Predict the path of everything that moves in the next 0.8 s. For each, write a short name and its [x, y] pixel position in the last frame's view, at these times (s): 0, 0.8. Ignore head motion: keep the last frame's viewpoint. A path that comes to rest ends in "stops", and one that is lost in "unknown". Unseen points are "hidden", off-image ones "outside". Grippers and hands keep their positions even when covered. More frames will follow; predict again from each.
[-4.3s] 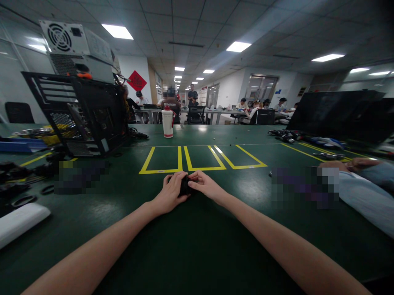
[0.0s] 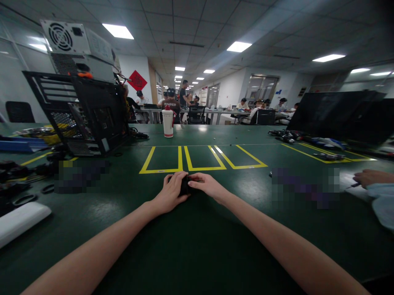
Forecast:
black round lens ring: [190, 184] [200, 183]

